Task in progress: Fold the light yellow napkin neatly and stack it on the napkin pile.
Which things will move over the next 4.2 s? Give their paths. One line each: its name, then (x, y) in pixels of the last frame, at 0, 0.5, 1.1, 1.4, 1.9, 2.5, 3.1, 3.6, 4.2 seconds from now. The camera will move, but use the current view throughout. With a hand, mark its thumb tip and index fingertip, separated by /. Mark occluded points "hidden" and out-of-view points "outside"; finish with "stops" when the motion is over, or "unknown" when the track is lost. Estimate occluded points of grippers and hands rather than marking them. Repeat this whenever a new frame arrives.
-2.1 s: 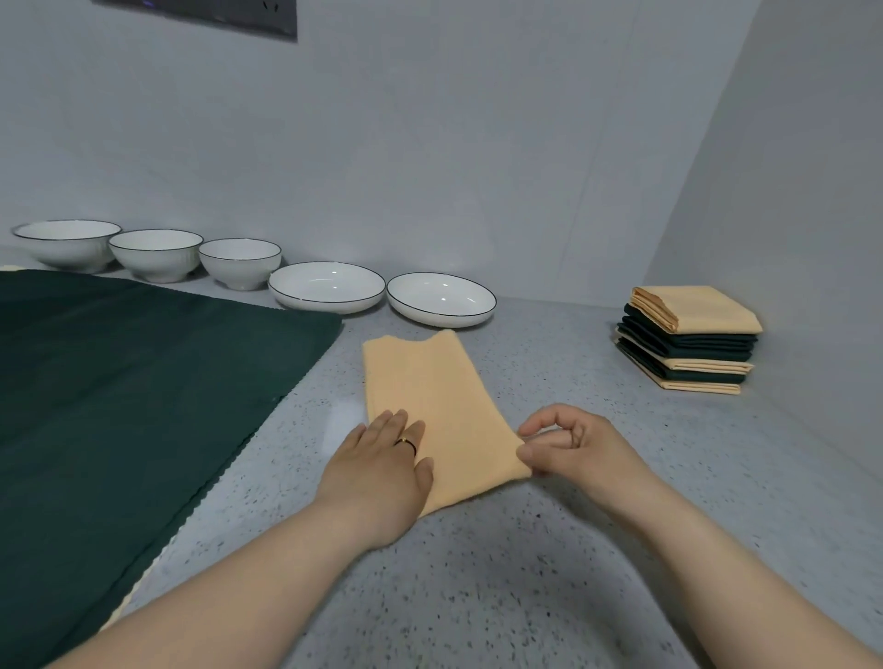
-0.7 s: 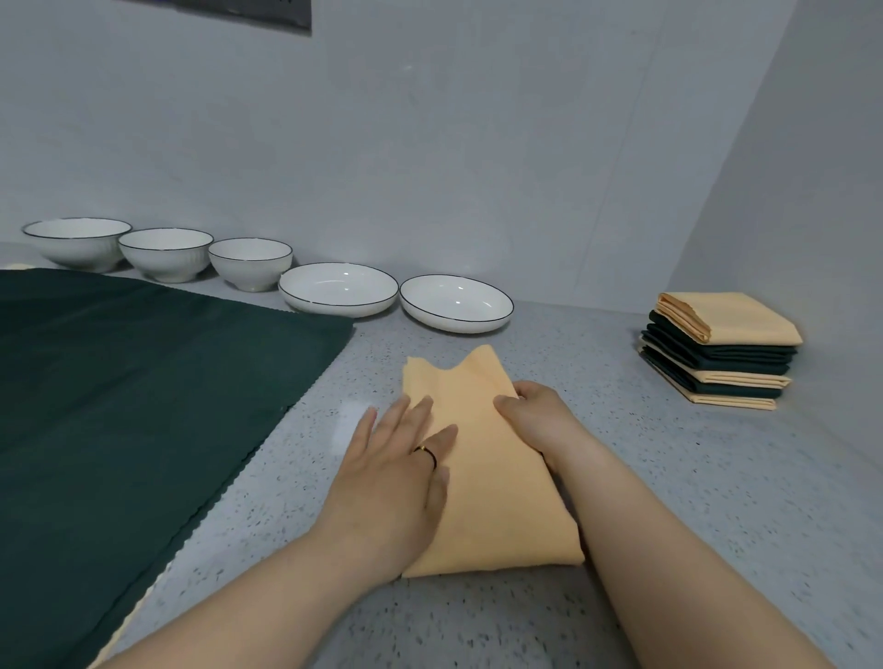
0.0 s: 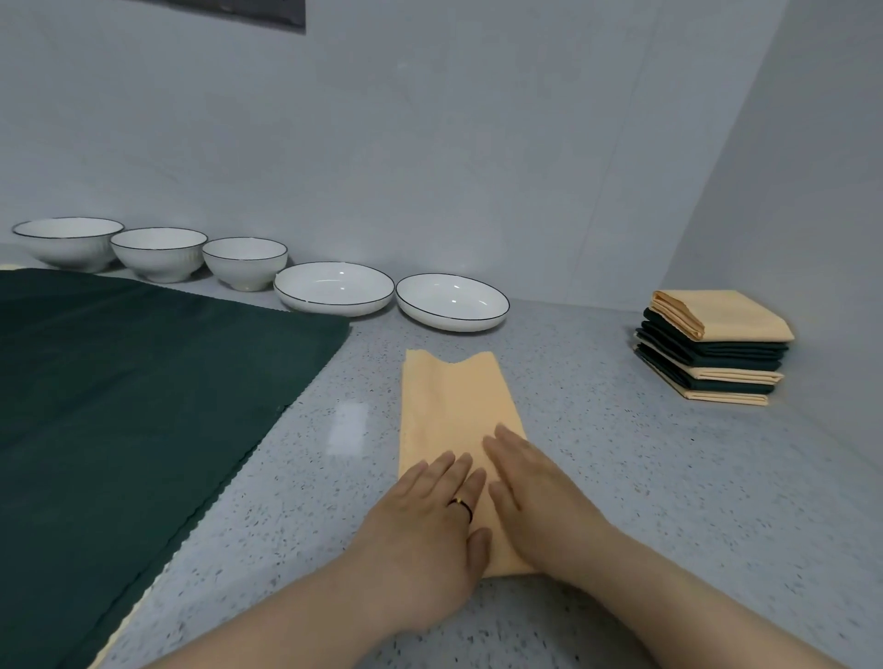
light yellow napkin: (466, 448) (472, 449) (493, 514) (493, 561) (521, 638) (528, 585) (497, 502) (509, 504) (489, 510)
left hand: (489, 508)/(488, 441) (486, 534)/(492, 441) (514, 617)/(524, 517) outside/(539, 561) outside/(506, 606) (456, 664)/(489, 614) (445, 480)/(403, 506) (492, 448)/(484, 408) (486, 460)/(486, 416)
right hand: (483, 465)/(475, 415) (464, 379)/(466, 358) (509, 458)/(515, 389) outside/(509, 548) outside/(534, 665) outside/(567, 645) (547, 488)/(563, 508) (544, 483)/(567, 509) (491, 474)/(499, 426)

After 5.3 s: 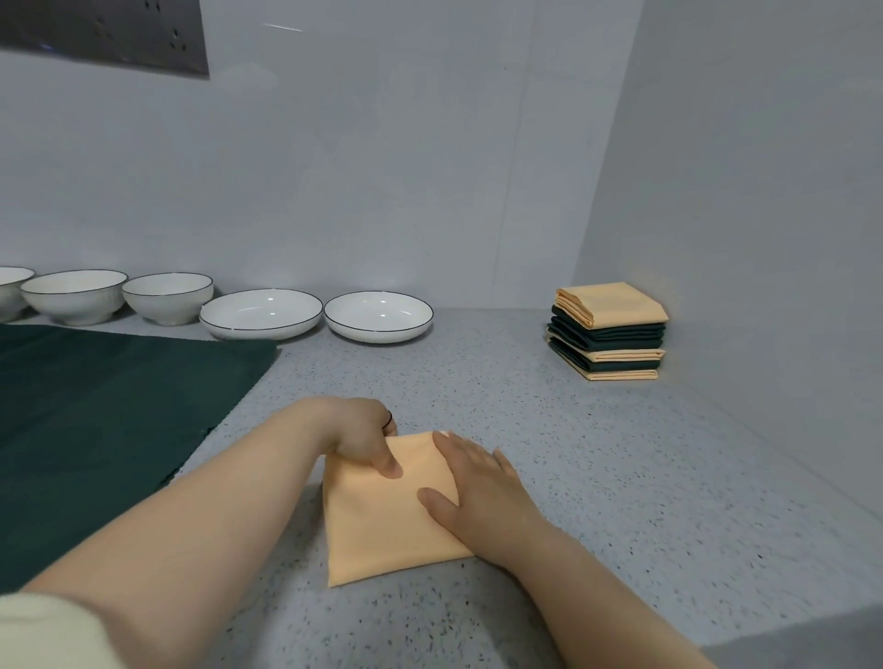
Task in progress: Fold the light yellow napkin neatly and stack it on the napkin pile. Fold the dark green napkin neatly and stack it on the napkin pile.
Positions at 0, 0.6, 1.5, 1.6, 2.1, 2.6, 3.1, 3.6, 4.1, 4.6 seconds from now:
light yellow napkin: (393, 508) (505, 417) (613, 269) (615, 272) (611, 291) (594, 301) (610, 294) stops
dark green napkin: (76, 421) (76, 421) (76, 421) (76, 421) (76, 421) (76, 421) (76, 421) outside outside outside
left hand: (403, 471)/(397, 457) (487, 380)/(471, 343) (590, 277)/(572, 255) (596, 276)/(584, 261) (592, 297)/(582, 289) (578, 295)/(577, 289) (492, 336)/(505, 344) (59, 569)/(69, 537) (78, 530)/(99, 474) (74, 498)/(107, 473)
right hand: (418, 482)/(430, 417) (506, 381)/(504, 371) (634, 275)/(626, 289) (636, 275)/(630, 290) (650, 290)/(656, 311) (592, 293)/(589, 300) (554, 311)/(543, 315) (310, 458)/(301, 452) (143, 526)/(134, 515) outside

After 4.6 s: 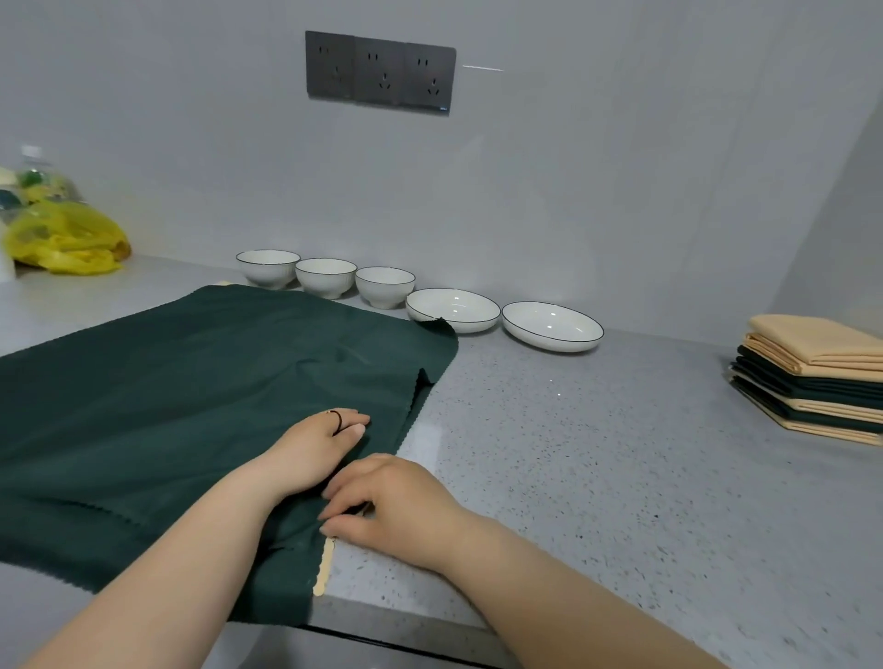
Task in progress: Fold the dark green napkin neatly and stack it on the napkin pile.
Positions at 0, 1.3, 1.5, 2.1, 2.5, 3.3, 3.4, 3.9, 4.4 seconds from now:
dark green napkin: (221, 407) (295, 409) (381, 430) (461, 467) (469, 467) (540, 529) (535, 531) (495, 525) (473, 515)
left hand: (361, 419)/(372, 408) (326, 491)/(328, 469) (423, 539)/(411, 526) (486, 417)/(472, 424) (467, 394)/(465, 393) (538, 436)/(539, 420) (530, 437)/(531, 425) (448, 426)/(448, 414) (422, 371)/(417, 364)
right hand: (318, 513)/(313, 505) (572, 421)/(574, 443) (684, 478)/(693, 513) (776, 471)/(776, 500) (655, 434)/(662, 420) (748, 485)/(756, 472) (719, 473)/(721, 453) (654, 450)/(669, 448) (629, 388)/(629, 395)

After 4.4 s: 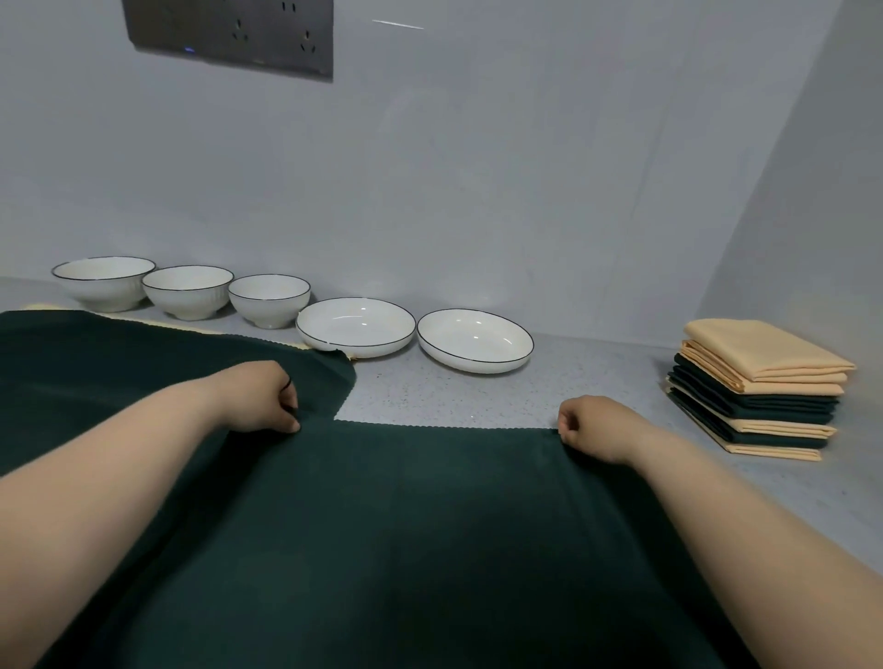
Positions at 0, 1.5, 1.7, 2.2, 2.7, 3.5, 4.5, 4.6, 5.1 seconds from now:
dark green napkin: (407, 545) (484, 559) (479, 560) (476, 564) (515, 627) (492, 523) (495, 520) (495, 521) (481, 520)
left hand: (300, 426)/(288, 420) (483, 661)/(445, 541) outside/(452, 550) outside/(475, 564) outside/(455, 645) (382, 454)/(392, 457) (452, 508)/(444, 451) (452, 507)/(444, 450) (438, 493)/(444, 447)
right hand: (563, 424)/(563, 436) (622, 598)/(635, 515) (723, 585)/(724, 526) (643, 649)/(584, 616) outside (607, 480)/(587, 478) (603, 481)/(585, 487) (572, 478)/(560, 486) (470, 488)/(490, 446)

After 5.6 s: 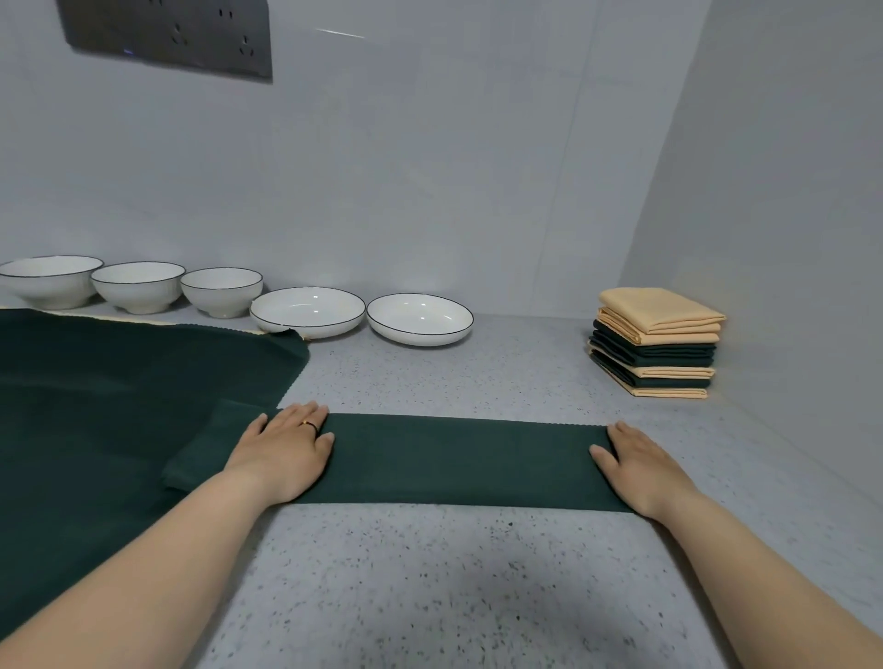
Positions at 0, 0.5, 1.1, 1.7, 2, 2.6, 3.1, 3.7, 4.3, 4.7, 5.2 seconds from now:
dark green napkin: (435, 461) (423, 484) (393, 519) (404, 543) (396, 575) (462, 497) (408, 427) (401, 445) (396, 451) (403, 463) (398, 470)
left hand: (330, 424)/(328, 393) (321, 427)/(321, 417) (337, 559)/(289, 563) (366, 557)/(382, 492) (351, 603)/(384, 577) (357, 481)/(351, 525) (341, 446)/(378, 522) (360, 483)/(315, 521) (363, 491)/(323, 524) (356, 516)/(322, 553) (352, 547)/(329, 594)
right hand: (587, 443)/(604, 417) (520, 541)/(529, 563) (496, 449)/(478, 445) outside/(394, 630) outside (494, 507)/(508, 553) (431, 351)/(426, 349) (416, 390)/(407, 395) (426, 471)/(429, 479) (453, 489)/(481, 509) (442, 477)/(437, 479)

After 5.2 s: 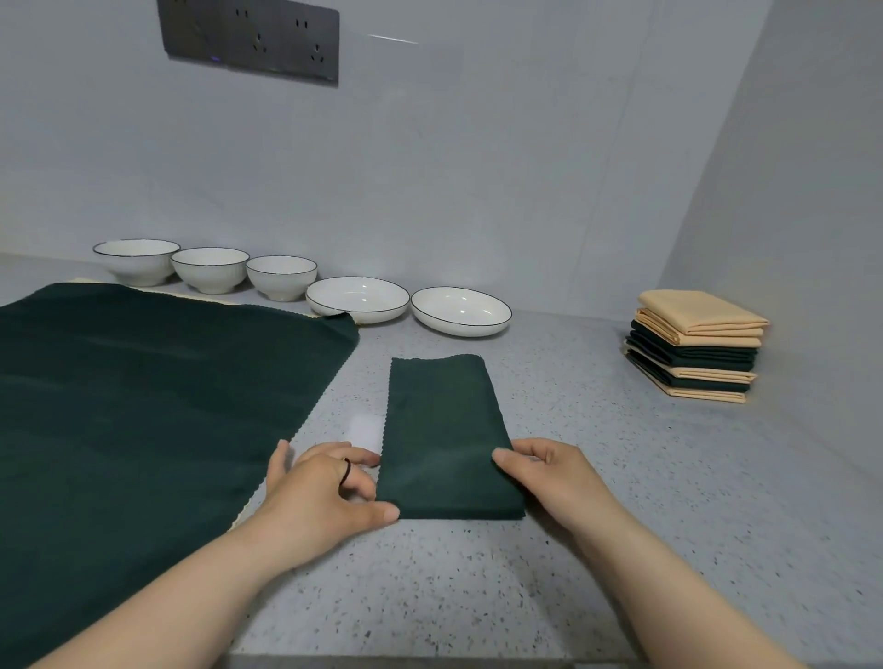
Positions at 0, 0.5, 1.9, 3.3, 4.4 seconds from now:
left hand: (403, 502)/(387, 535) (467, 473)/(460, 414) (456, 451)/(470, 493) (450, 421)/(422, 381) (439, 458)/(429, 407)
right hand: (484, 449)/(479, 451) (470, 395)/(488, 412) (419, 351)/(409, 356) (386, 346)/(379, 343) (401, 379)/(396, 361)

